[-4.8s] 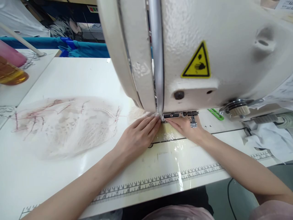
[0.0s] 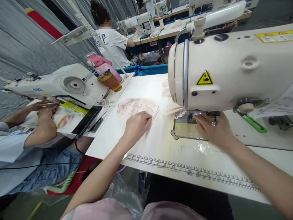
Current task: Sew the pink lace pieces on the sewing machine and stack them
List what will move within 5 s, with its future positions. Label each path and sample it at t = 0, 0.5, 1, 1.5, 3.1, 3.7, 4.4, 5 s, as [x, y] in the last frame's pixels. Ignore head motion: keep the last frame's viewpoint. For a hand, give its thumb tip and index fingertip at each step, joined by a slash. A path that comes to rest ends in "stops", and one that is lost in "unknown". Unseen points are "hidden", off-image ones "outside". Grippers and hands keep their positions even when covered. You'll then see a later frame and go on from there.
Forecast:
pale pink lace piece: [140, 110] [141, 115] [134, 120] [188, 150] [182, 137] [182, 136] [182, 125] [183, 125]
left hand: [150, 118]/[152, 122] [136, 109]/[137, 110] [129, 101]/[129, 101] [191, 138]/[196, 130] [187, 128]/[191, 118] [187, 132]/[190, 125] [178, 129]/[176, 131] [186, 130]/[185, 133]

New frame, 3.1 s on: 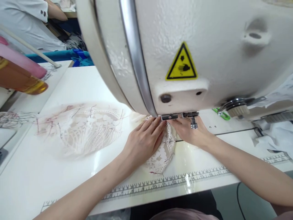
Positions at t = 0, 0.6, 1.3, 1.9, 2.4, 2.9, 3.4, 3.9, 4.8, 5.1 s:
pale pink lace piece: [160, 147] [161, 147] [158, 134] [158, 132] [157, 131] [158, 132] [159, 132] [159, 131] [156, 128] [154, 125]
left hand: [164, 134]/[166, 121] [165, 140]/[167, 130] [152, 145]/[150, 145] [163, 139]/[163, 142] [172, 149]/[160, 144] [160, 140]/[159, 146] [161, 143]/[164, 134] [164, 144]/[166, 134] [161, 139]/[162, 138] [153, 136]/[158, 136]
right hand: [179, 124]/[166, 119] [178, 132]/[175, 137] [170, 139]/[168, 132] [169, 143]/[166, 132] [171, 138]/[171, 139] [171, 138]/[168, 138] [172, 137]/[169, 139] [172, 134]/[171, 134] [171, 134]/[168, 137] [168, 134]/[164, 138]

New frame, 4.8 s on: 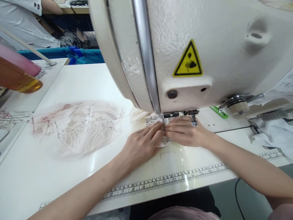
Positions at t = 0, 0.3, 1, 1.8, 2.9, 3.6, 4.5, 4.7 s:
pale pink lace piece: [157, 126] [154, 124] [152, 123] [152, 122] [149, 120] stops
left hand: [161, 137]/[162, 136] [153, 134]/[158, 135] [158, 132]/[161, 122] [163, 133]/[166, 123] [157, 130]/[162, 128] [158, 132]/[164, 122] [163, 131]/[167, 122] [163, 132]/[168, 126]
right hand: [171, 133]/[168, 136] [168, 133]/[164, 136] [169, 129]/[163, 132] [174, 121]/[168, 123] [168, 127]/[163, 130] [171, 125]/[166, 128] [171, 122]/[168, 120] [171, 121]/[169, 119]

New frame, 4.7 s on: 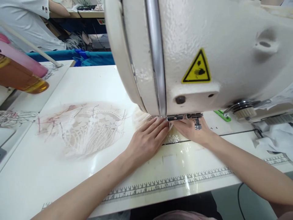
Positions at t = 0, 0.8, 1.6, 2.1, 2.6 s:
left hand: [165, 134]/[170, 128] [161, 131]/[165, 124] [163, 132]/[165, 124] [165, 133]/[168, 124] [165, 131]/[168, 122]
right hand: [174, 123]/[171, 121] [172, 128]/[167, 130] [167, 135]/[168, 130] [169, 130]/[173, 127] [171, 129]/[170, 125]

